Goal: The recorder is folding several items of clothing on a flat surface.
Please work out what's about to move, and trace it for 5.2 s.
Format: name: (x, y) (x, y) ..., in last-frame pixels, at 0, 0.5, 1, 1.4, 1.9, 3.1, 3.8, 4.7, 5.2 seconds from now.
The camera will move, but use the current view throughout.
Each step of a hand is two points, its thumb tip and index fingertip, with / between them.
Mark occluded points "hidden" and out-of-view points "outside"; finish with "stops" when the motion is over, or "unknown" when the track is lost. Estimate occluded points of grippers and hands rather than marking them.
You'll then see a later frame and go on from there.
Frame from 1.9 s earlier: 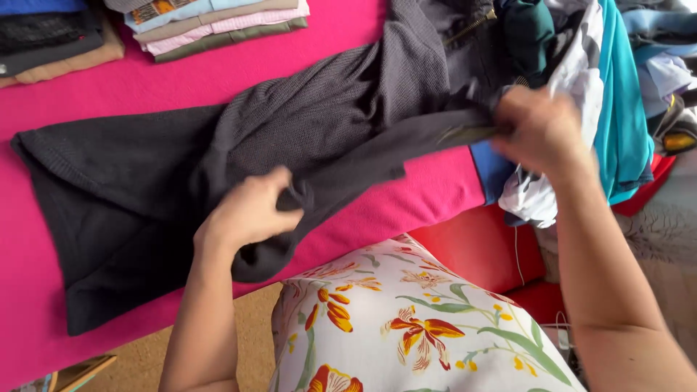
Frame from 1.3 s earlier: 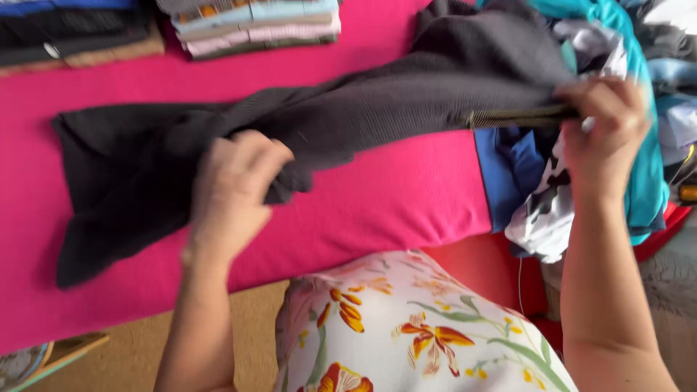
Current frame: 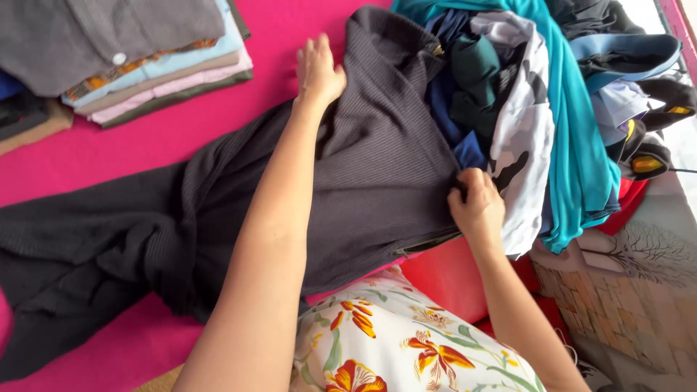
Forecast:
dark gray knit sweater with zippers: (234, 212) (304, 219) (309, 205) (314, 194) (319, 190) (319, 189) (307, 201) (247, 151) (251, 159)
left hand: (339, 65)/(333, 38) (363, 17)/(344, 10) outside (351, 13)/outside (401, 67)/(401, 62) outside/(391, 7) (348, 5)/outside (420, 134)/(428, 119) unknown
right hand: (451, 186)/(463, 173) (434, 177)/(458, 166) (455, 170)/(465, 177) (449, 182)/(459, 180) (431, 45)/(431, 39) (407, 84)/(420, 72) (429, 74)/(437, 70) (447, 200)/(469, 177) (471, 199)/(488, 197)

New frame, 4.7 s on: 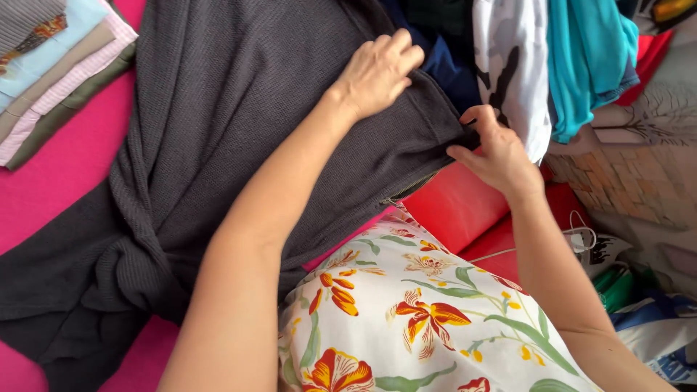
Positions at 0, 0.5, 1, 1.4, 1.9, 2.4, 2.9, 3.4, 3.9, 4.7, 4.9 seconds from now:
dark gray knit sweater with zippers: (223, 147) (229, 155) (244, 184) (240, 184) (236, 184) (264, 186) (273, 218) (216, 238) (261, 225) (195, 251) (193, 239)
right hand: (451, 148)/(472, 118) (478, 141)/(496, 136) (405, 193)/(410, 189) (399, 201)/(405, 190) (481, 133)/(482, 127) (452, 166)/(431, 159) (435, 203)/(415, 186) (216, 289)/(168, 301) (219, 152)/(239, 149) (184, 341)/(169, 347) (106, 286)/(76, 283)

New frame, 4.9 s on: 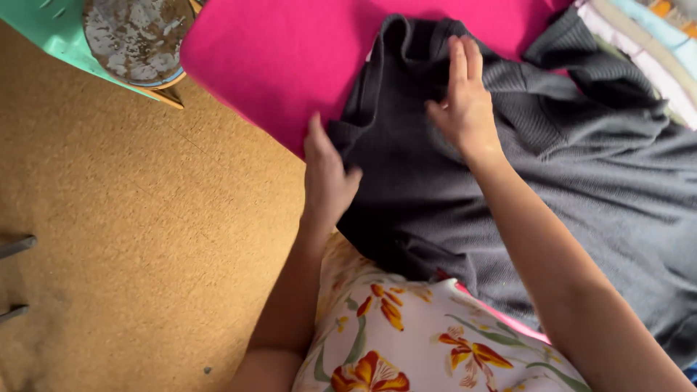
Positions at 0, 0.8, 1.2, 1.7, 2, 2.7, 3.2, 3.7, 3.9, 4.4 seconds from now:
dark gray knit sweater with zippers: (544, 185) (442, 136) (478, 147) (490, 175) (474, 188) (481, 200) (474, 159) (471, 121) (447, 98) (418, 82)
left hand: (357, 165)/(312, 114) (287, 114)/(268, 115) (319, 108)/(310, 115) (291, 56)/(285, 50) (302, 143)/(305, 123) (344, 155)/(341, 147) (288, 109)/(276, 79) (279, 95)/(279, 80) (253, 85)/(255, 72) (210, 33)/(216, 53)
right hand: (439, 93)/(440, 65) outside (499, 98)/(532, 75) (587, 114)/(625, 80) (448, 196)/(470, 153) (339, 320)/(333, 310) (501, 146)/(508, 152) (360, 91)/(356, 49) (316, 88)/(307, 61) (290, 38)/(289, 21)

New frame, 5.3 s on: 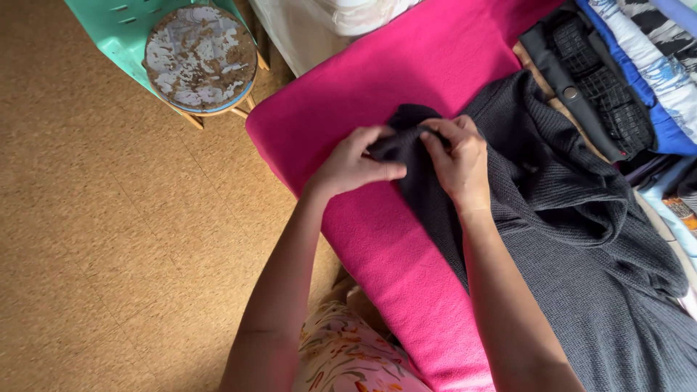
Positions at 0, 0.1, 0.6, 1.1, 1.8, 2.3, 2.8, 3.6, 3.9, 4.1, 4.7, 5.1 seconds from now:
dark gray knit sweater with zippers: (550, 245) (550, 246) (572, 282) (564, 286) (576, 290) (598, 303) (592, 318) (568, 285) (565, 307) (558, 321) (577, 350) (573, 356)
left hand: (396, 160)/(387, 135) (387, 155)/(376, 152) (389, 144)/(379, 137) (416, 140)/(408, 136) (394, 136)/(383, 128) (428, 155)/(420, 130) (494, 324)/(504, 315) (558, 379)/(582, 376) outside outside outside outside
right hand: (425, 136)/(425, 124) (423, 129)/(425, 117) (495, 212)/(500, 210) (498, 225)/(496, 239) (509, 289)/(517, 290) (533, 281)/(546, 280) (577, 292)/(586, 296) outside outside outside outside outside

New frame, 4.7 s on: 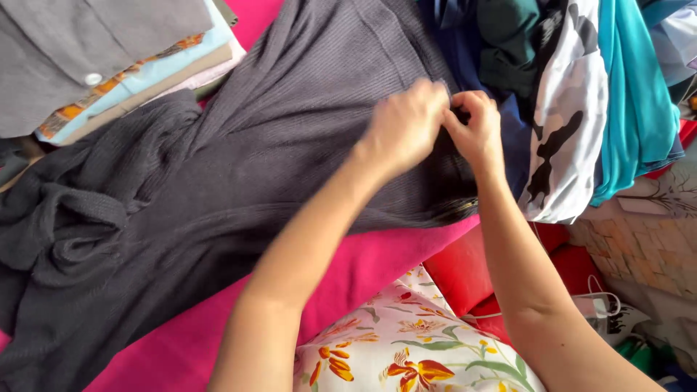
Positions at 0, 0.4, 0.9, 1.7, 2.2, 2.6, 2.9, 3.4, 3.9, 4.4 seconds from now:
dark gray knit sweater with zippers: (245, 174) (243, 186) (248, 185) (226, 191) (230, 186) (229, 183) (228, 185) (223, 187) (233, 191) (221, 182)
left hand: (438, 121)/(441, 113) (406, 106)/(410, 103) (442, 73)/(446, 50) (450, 154)/(449, 135) (436, 101)/(442, 100) (425, 93)/(411, 82) (429, 92)/(416, 77) (399, 67)/(403, 55) (439, 88)/(415, 48) (375, 156)/(353, 140)
right hand: (443, 111)/(455, 99) (457, 155)/(469, 152) (457, 230)/(461, 218) (453, 149)/(459, 103) (452, 136)/(440, 118) (471, 119)/(472, 132) (482, 111)/(490, 119) (463, 134)/(475, 135) (468, 133)/(477, 135) (465, 127)/(477, 132)

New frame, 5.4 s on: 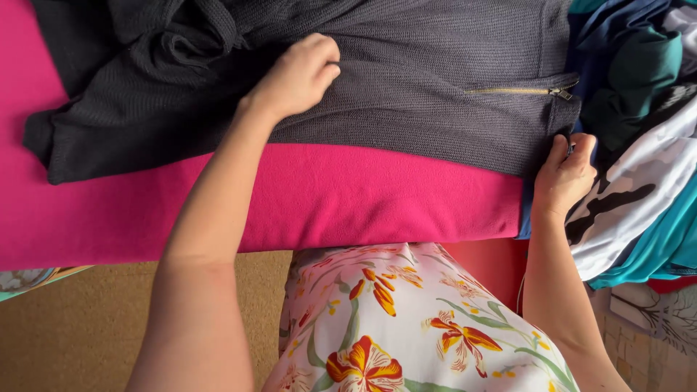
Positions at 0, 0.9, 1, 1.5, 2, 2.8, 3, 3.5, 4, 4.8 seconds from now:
dark gray knit sweater with zippers: (310, 82) (324, 87) (324, 89) (330, 84) (313, 96) (339, 107) (341, 89) (349, 89) (348, 81) (360, 91)
left hand: (336, 69)/(329, 65) (353, 189)/(368, 163) (368, 180)/(375, 158) (382, 124)/(374, 112) (418, 157)/(422, 121) (285, 173)/(283, 161) (133, 151)/(99, 138) (94, 144)/(102, 157) (121, 149)/(117, 151) (312, 121)/(318, 100)
right hand: (563, 138)/(571, 146) (559, 165)/(570, 167) (559, 162)/(571, 161) (506, 134)/(513, 124) (500, 161)/(526, 132) (419, 165)/(419, 144) (343, 108)/(342, 98) (257, 63)/(261, 58) (318, 84)/(321, 69) (346, 179)/(353, 164)

